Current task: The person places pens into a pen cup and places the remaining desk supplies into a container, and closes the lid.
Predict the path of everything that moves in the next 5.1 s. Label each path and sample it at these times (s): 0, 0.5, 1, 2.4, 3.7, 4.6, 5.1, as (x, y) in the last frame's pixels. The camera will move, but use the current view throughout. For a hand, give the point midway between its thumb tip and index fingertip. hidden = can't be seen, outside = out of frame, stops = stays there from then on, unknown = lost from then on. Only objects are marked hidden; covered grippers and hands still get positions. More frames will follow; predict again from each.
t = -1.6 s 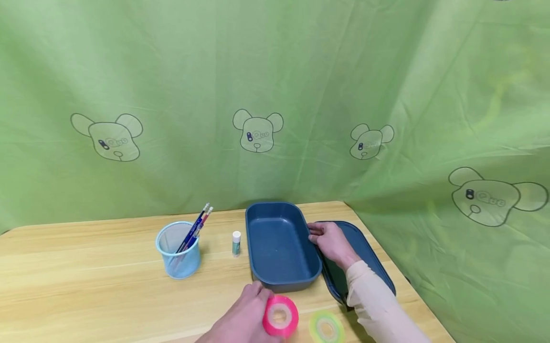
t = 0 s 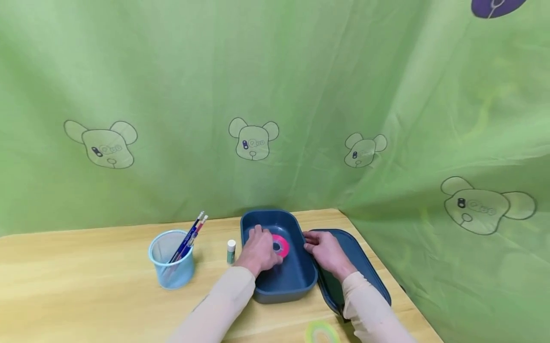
left hand: (288, 246) (289, 246) (289, 243) (312, 268) (336, 333) (335, 339) (333, 336)

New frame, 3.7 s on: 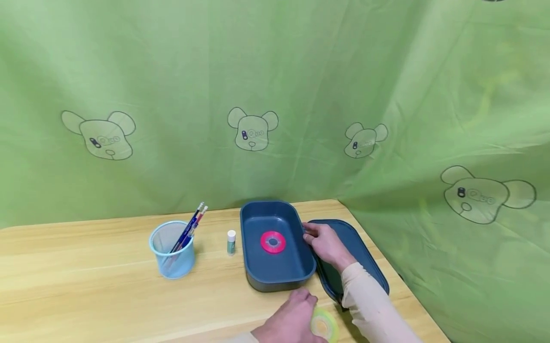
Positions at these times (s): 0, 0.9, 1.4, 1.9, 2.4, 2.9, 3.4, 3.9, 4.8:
yellow-green tape roll: (322, 326) (326, 326) (326, 326) (323, 329) (318, 316) (289, 263) (280, 249) (286, 254) (290, 263)
left hand: (335, 320) (334, 327) (332, 323) (328, 324) (330, 313) (303, 264) (294, 249) (298, 251) (303, 259)

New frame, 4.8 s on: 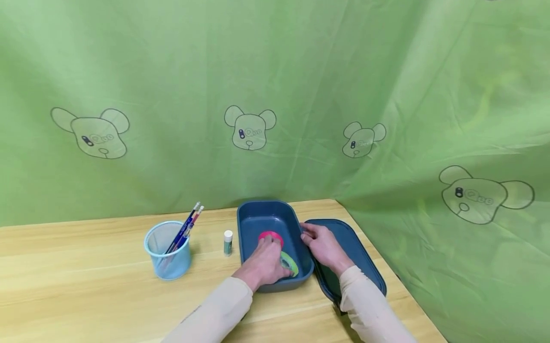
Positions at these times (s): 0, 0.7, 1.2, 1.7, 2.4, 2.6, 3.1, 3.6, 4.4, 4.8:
left hand: (300, 259) (301, 246) (275, 217) (253, 216) (241, 235) (242, 240) (243, 241) (244, 241) (247, 246) (245, 239)

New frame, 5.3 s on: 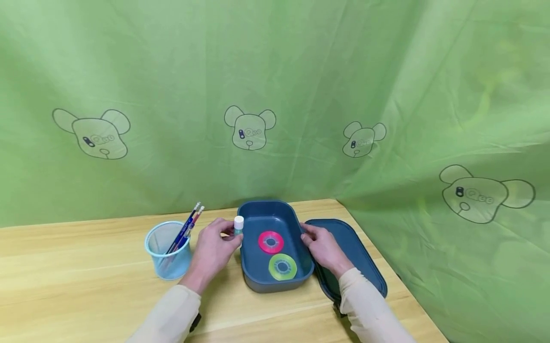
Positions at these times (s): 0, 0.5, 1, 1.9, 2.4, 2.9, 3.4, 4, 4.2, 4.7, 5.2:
glue stick with white cap: (238, 230) (258, 225) (255, 228) (255, 246) (249, 249) stops
left hand: (256, 229) (272, 221) (269, 225) (266, 224) (264, 225) (259, 225) (255, 238) (256, 241) stops
right hand: (313, 227) (314, 228) (313, 228) (314, 227) (313, 228) (314, 228) (351, 231) (384, 254) stops

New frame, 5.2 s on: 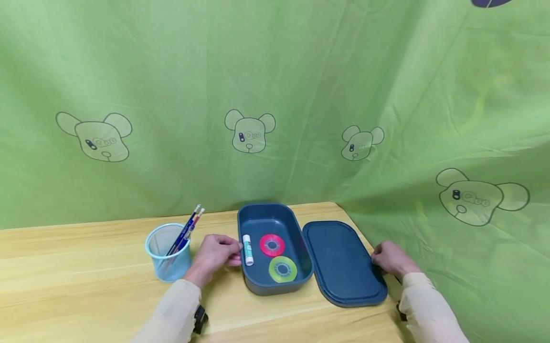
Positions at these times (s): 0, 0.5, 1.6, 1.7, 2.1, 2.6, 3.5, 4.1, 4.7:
dark blue container lid: (344, 263) (348, 246) (300, 233) (296, 233) (284, 233) (281, 228) (290, 215) (282, 228) (280, 238)
left hand: (255, 244) (256, 245) (253, 231) (258, 226) (260, 227) (258, 221) (258, 215) (256, 220) (262, 230)
right hand: (385, 257) (389, 248) (344, 229) (339, 228) (328, 225) (324, 221) (330, 203) (324, 215) (319, 220)

